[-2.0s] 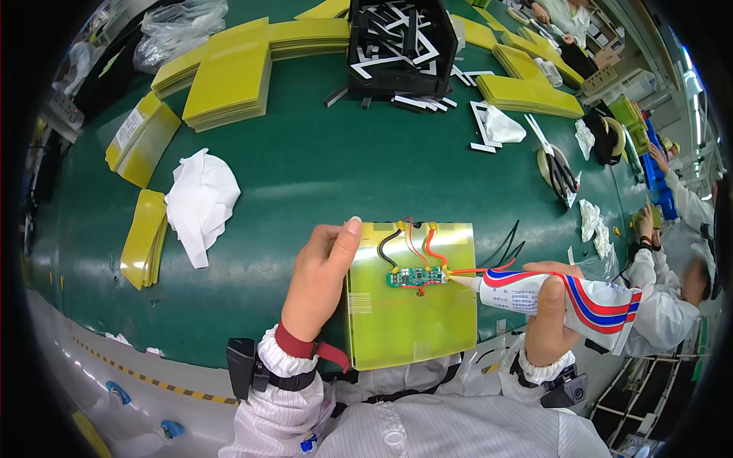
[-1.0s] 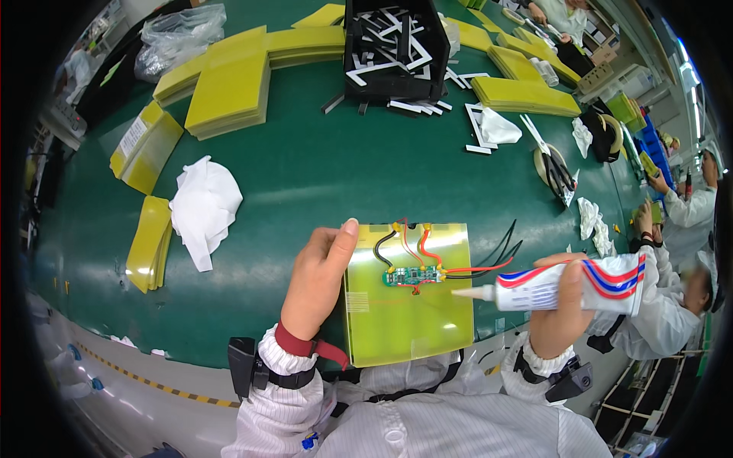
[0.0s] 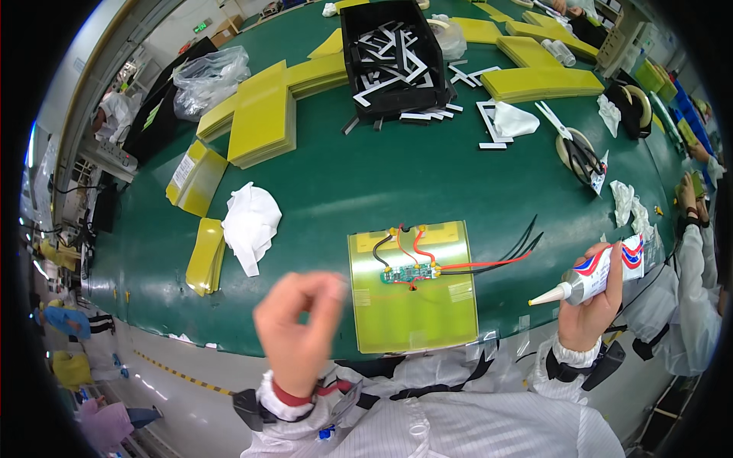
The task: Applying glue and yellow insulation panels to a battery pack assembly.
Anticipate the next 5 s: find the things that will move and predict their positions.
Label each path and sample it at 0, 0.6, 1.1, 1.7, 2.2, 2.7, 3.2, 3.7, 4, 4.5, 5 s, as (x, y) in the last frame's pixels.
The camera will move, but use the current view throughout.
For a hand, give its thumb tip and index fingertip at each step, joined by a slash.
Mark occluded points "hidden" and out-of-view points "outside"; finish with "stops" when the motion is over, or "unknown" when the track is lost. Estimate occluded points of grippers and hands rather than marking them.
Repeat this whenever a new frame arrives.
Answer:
white glue tube with red and blue stripes: (591, 274) (586, 281) (587, 281) (580, 279) (581, 278) (579, 278) (576, 274) (520, 278) (509, 278) stops
left hand: (331, 293)/(329, 272) (394, 295)/(399, 287) (384, 296)/(391, 291) (389, 299)/(392, 295) (396, 298)/(402, 283) (405, 319)/(414, 302) (443, 357)/(416, 303) (455, 355)/(423, 299) stops
right hand: (618, 249)/(605, 248) (612, 255)/(593, 260) (615, 256)/(594, 259) (606, 253)/(591, 257) (607, 253)/(590, 257) (606, 251)/(588, 257) (607, 247)/(581, 253) (499, 263)/(497, 250) (493, 260)/(490, 250) stops

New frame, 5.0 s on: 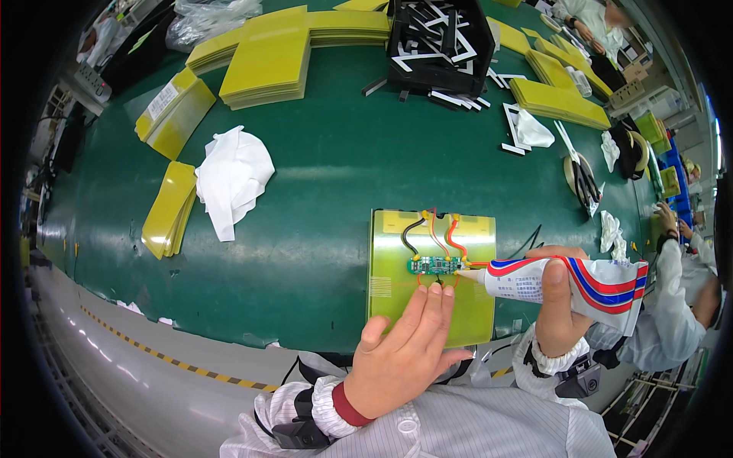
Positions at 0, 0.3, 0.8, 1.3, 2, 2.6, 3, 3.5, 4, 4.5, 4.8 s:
white glue tube with red and blue stripes: (554, 283) (555, 281) (556, 284) (552, 284) (525, 282) (525, 282) (524, 281) (524, 285) (525, 278) (613, 254) (625, 249)
right hand: (551, 266)/(534, 254) (551, 266)/(536, 254) (550, 266)/(535, 256) (558, 266)/(529, 252) (519, 266)/(505, 253) (519, 266)/(505, 253) (519, 266)/(505, 253) (520, 270)/(506, 256) (521, 265)/(507, 252) (652, 263)/(623, 230) (631, 253)/(613, 259)

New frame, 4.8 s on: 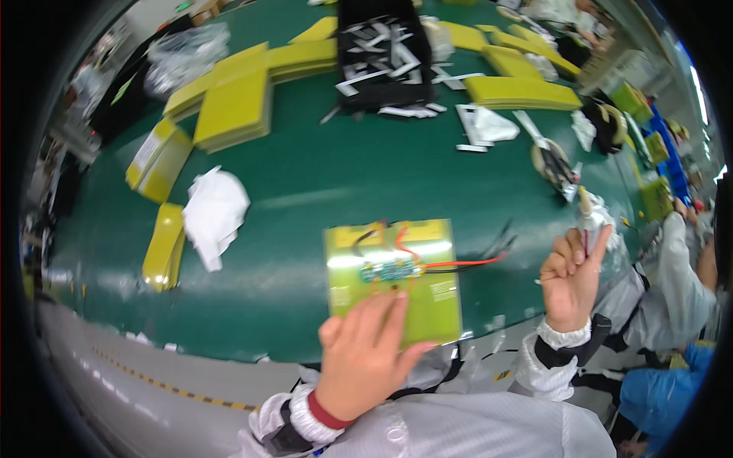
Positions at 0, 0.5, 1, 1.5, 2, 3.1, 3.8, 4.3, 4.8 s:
white glue tube with red and blue stripes: (591, 223) (584, 258) (600, 254) (592, 206) (581, 212) (581, 220) stops
battery pack with yellow panels and wires: (392, 284) (392, 284) (392, 284) (392, 284) (392, 284) (392, 284) (392, 284) (392, 284) (377, 281)
left hand: (428, 348)/(408, 298) (372, 330)/(370, 311) (331, 329)/(325, 314) (329, 341)/(319, 323) (360, 314)/(368, 307) (376, 296)/(378, 292) (370, 291)/(378, 285) (317, 277)/(315, 260) (351, 316)/(343, 287)
right hand: (603, 226)/(582, 236) (598, 269)/(590, 265) (606, 252)/(598, 250) (605, 215)/(595, 207) (598, 215)/(586, 204) (411, 317)/(401, 297) (409, 322)/(401, 296) (428, 317)/(434, 290) (417, 323)/(413, 296)

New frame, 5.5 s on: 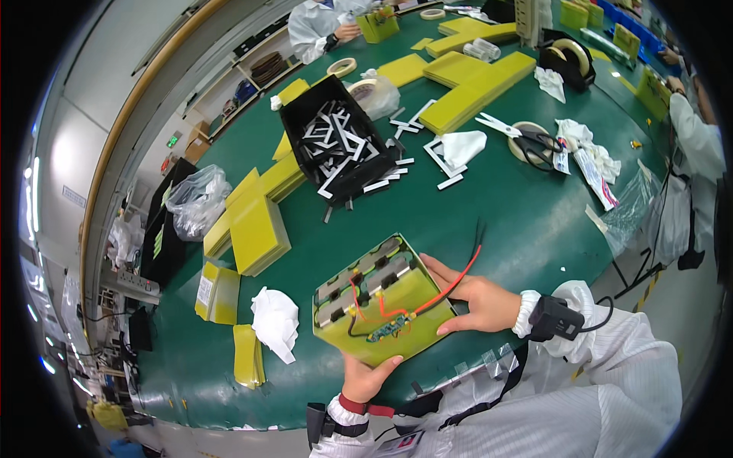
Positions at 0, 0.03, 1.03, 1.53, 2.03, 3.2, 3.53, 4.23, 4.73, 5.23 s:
battery pack with yellow panels and wires: (384, 302) (385, 304) (399, 333) (400, 322) stops
left hand: (399, 358)/(366, 321) (399, 359)/(369, 323) (299, 379)/(319, 318) (320, 350)/(333, 304) (318, 365)/(346, 299) (302, 361)/(340, 302) (337, 370)/(337, 313) (430, 362)/(421, 368) (442, 422)/(435, 418) (529, 379)/(522, 344)
right hand: (443, 334)/(424, 279) (444, 335)/(426, 278) (453, 341)/(434, 280) (452, 335)/(445, 266) (463, 331)/(458, 262) (491, 321)/(474, 273) (484, 325)/(471, 283) (438, 361)/(422, 350) (585, 262)/(575, 248) (569, 339)/(569, 337)

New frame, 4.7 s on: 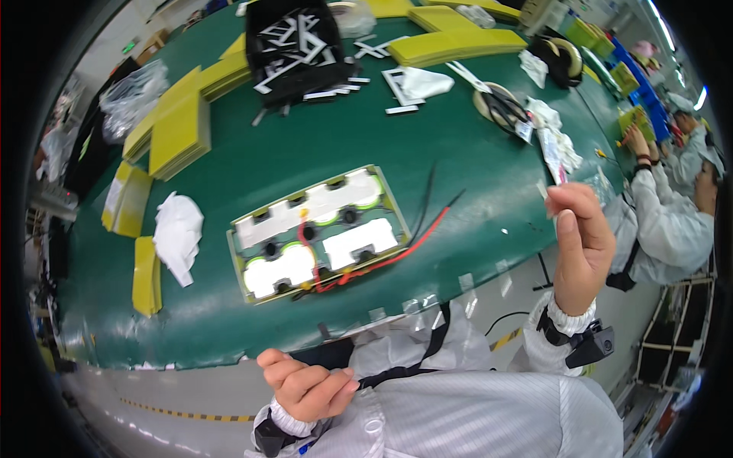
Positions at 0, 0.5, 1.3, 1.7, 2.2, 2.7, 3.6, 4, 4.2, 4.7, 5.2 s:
strip of clear tape: hidden (467, 298) (523, 261) (456, 343) (370, 358) (354, 360) (342, 344) (359, 333) (356, 331) (345, 334) (352, 343)
left hand: (356, 379)/(347, 374) (455, 344)/(451, 303) (467, 336)/(454, 301) (430, 340)/(435, 333) (354, 370)/(349, 376) (342, 369)/(325, 374) (325, 355)/(308, 358) (339, 344)/(322, 343) (333, 337)/(317, 335) (324, 339)/(300, 328) (324, 350)/(305, 346)
right hand: (553, 219)/(543, 201) (502, 310)/(501, 309) (547, 264)/(543, 272) (477, 345)/(490, 341) (454, 281)/(432, 262) (360, 277)/(346, 266) (361, 262)/(359, 240) (388, 336)/(390, 316) (381, 332)/(383, 318) (364, 337)/(366, 314) (380, 342)/(385, 331)

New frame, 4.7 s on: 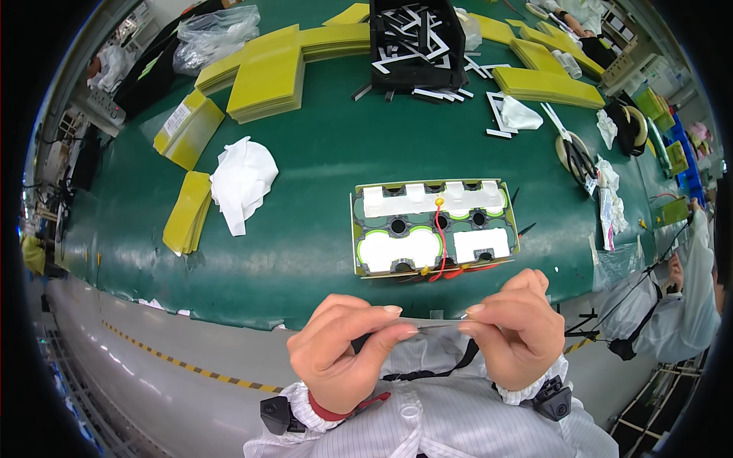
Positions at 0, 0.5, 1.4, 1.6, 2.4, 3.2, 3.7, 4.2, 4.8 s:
strip of clear tape: (436, 323) (440, 333) (443, 286) (443, 281) (441, 278) (440, 273) stops
left hand: (404, 325)/(390, 310) (405, 336)/(394, 328) (405, 290)/(384, 291) (406, 286)/(385, 291) (413, 279)/(387, 288) (416, 276)/(338, 242) (438, 278)/(346, 224) (442, 274)/(343, 229) (440, 277)/(348, 224)
right hand: (449, 329)/(469, 307) (457, 338)/(476, 326) (466, 287)/(483, 279) (465, 282)/(483, 276) (451, 274)/(475, 274) (454, 269)/(524, 253) (439, 277)/(493, 238) (436, 272)/(488, 244) (446, 275)/(497, 233)

